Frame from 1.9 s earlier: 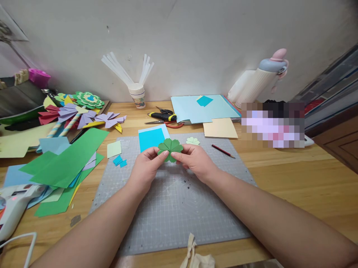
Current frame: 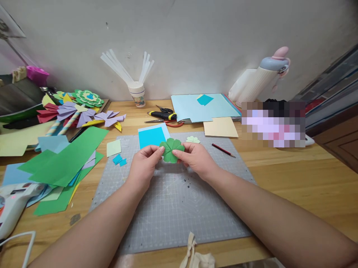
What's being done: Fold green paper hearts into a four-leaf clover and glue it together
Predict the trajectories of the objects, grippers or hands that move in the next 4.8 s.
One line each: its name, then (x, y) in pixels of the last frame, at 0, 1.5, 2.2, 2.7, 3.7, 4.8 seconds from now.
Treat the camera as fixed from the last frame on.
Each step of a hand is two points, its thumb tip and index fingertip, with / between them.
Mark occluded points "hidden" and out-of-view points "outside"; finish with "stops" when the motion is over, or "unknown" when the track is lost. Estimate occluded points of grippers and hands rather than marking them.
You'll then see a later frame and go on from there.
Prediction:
green paper clover: (172, 150) (172, 151) (168, 151) (167, 151) (174, 158) (167, 150)
left hand: (165, 148)/(162, 153) (167, 148)/(162, 150) (168, 149)/(168, 152) (170, 150)/(170, 151) (178, 159)/(177, 160) (167, 151)/(168, 153)
right hand: (172, 152)/(175, 157) (172, 152)/(177, 158) (172, 153)/(175, 158) (173, 151)/(177, 158) (176, 149)/(177, 152) (175, 147)/(175, 145)

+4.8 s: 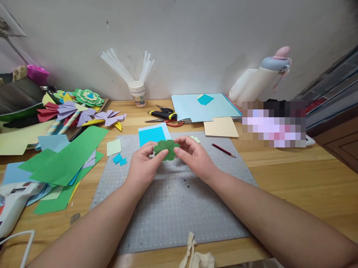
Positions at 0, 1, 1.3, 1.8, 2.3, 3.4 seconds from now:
green paper clover: (167, 150) (173, 152) (173, 153) (171, 151) (172, 150) (174, 158)
left hand: (167, 150)/(168, 153) (171, 149)/(167, 155) (174, 153)/(169, 158) (173, 151)/(167, 158) (172, 150)/(165, 156) (162, 157)/(171, 157)
right hand: (175, 147)/(175, 145) (175, 149)/(176, 155) (174, 151)/(180, 159) (173, 151)/(174, 155) (173, 151)/(174, 156) (182, 158)/(172, 158)

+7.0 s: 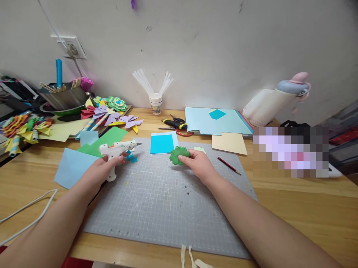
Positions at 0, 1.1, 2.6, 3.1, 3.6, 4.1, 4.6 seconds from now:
green paper clover: (179, 156) (186, 148) stops
white hot glue gun: (117, 151) (128, 185) (131, 184) (137, 174) (144, 162) (135, 152) (129, 148)
left hand: (124, 155)/(127, 158) (132, 191)/(132, 199) (135, 190)/(130, 200) unknown
right hand: (178, 157)/(177, 158) (185, 149)/(185, 152) stops

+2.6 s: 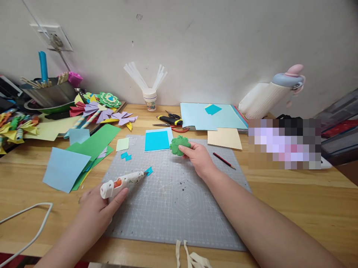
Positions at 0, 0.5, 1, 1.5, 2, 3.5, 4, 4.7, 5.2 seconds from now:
green paper clover: (180, 145) (179, 145) (180, 147) (179, 147) (179, 147) (178, 147) (178, 147) (173, 156) (171, 163)
white hot glue gun: (122, 184) (127, 173) (134, 161) (124, 149) (120, 146) (118, 150) stops
small blue paper square: (149, 171) (149, 171) (149, 171) (149, 171) (149, 171) (147, 171) (149, 162) (153, 150) (167, 160)
right hand: (179, 147)/(179, 149) (179, 147)/(178, 148) (178, 147)/(178, 150) (178, 148)/(178, 151) (177, 148)/(178, 151) (177, 148)/(177, 151) (177, 149)/(175, 150) (173, 156)/(171, 158) (172, 163)/(169, 165)

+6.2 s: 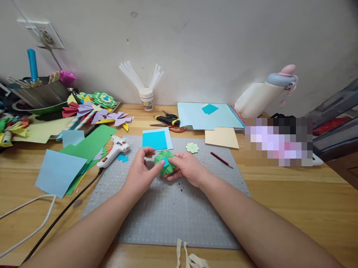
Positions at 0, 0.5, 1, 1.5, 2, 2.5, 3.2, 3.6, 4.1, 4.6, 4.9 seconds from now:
green paper clover: (166, 162) (161, 161) (164, 159) (166, 157) (169, 155) (169, 154) (161, 160) (158, 156) (161, 157) (163, 165) (159, 169)
small blue paper square: (166, 162) (162, 161) (164, 159) (165, 156) (167, 154) (165, 156) (161, 160) hidden hidden hidden hidden
left hand: (162, 161)/(157, 154) (165, 161)/(164, 159) (158, 158)/(156, 151) (169, 173)/(169, 156) (176, 177)/(169, 155) (174, 175)/(169, 152) (162, 159)/(162, 158) (153, 159)/(155, 158) (145, 158)/(150, 149) (159, 164)/(154, 166) (158, 163)/(153, 166)
right hand: (167, 162)/(164, 165) (165, 160)/(159, 165) (167, 158)/(162, 161) (168, 155)/(167, 158) (170, 153)/(167, 156) (170, 153)/(167, 156) (163, 160)/(161, 167) (173, 155)/(167, 149) (170, 153)/(172, 148) (169, 154)/(170, 147) (166, 156)/(166, 152)

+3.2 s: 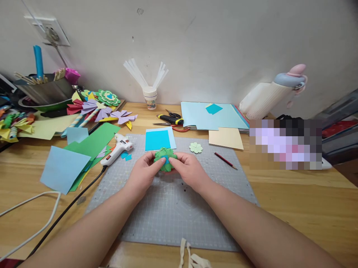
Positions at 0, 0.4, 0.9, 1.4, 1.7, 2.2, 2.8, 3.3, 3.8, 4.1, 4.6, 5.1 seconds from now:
green paper clover: (166, 159) (163, 155) (166, 156) (167, 164) (164, 168) (159, 155) (162, 157) (162, 159) (162, 159) (162, 160) (164, 155) (162, 153)
left hand: (167, 158)/(166, 157) (158, 158)/(160, 157) (150, 156)/(154, 148) (164, 163)/(159, 165) (163, 162)/(157, 165) (158, 156)/(155, 157) (159, 158)/(154, 161) (160, 158)/(154, 163) (160, 158)/(155, 164) (160, 158)/(156, 162) (164, 162)/(161, 163) (162, 160)/(157, 166)
right hand: (168, 159)/(166, 166) (178, 154)/(172, 148) (175, 153)/(177, 147) (174, 154)/(174, 147) (171, 156)/(170, 151) (168, 154)/(172, 157) (167, 156)/(169, 159) (166, 158)/(170, 162) (166, 159)/(170, 163) (166, 158)/(168, 161) (168, 156)/(169, 160) (167, 157)/(170, 162)

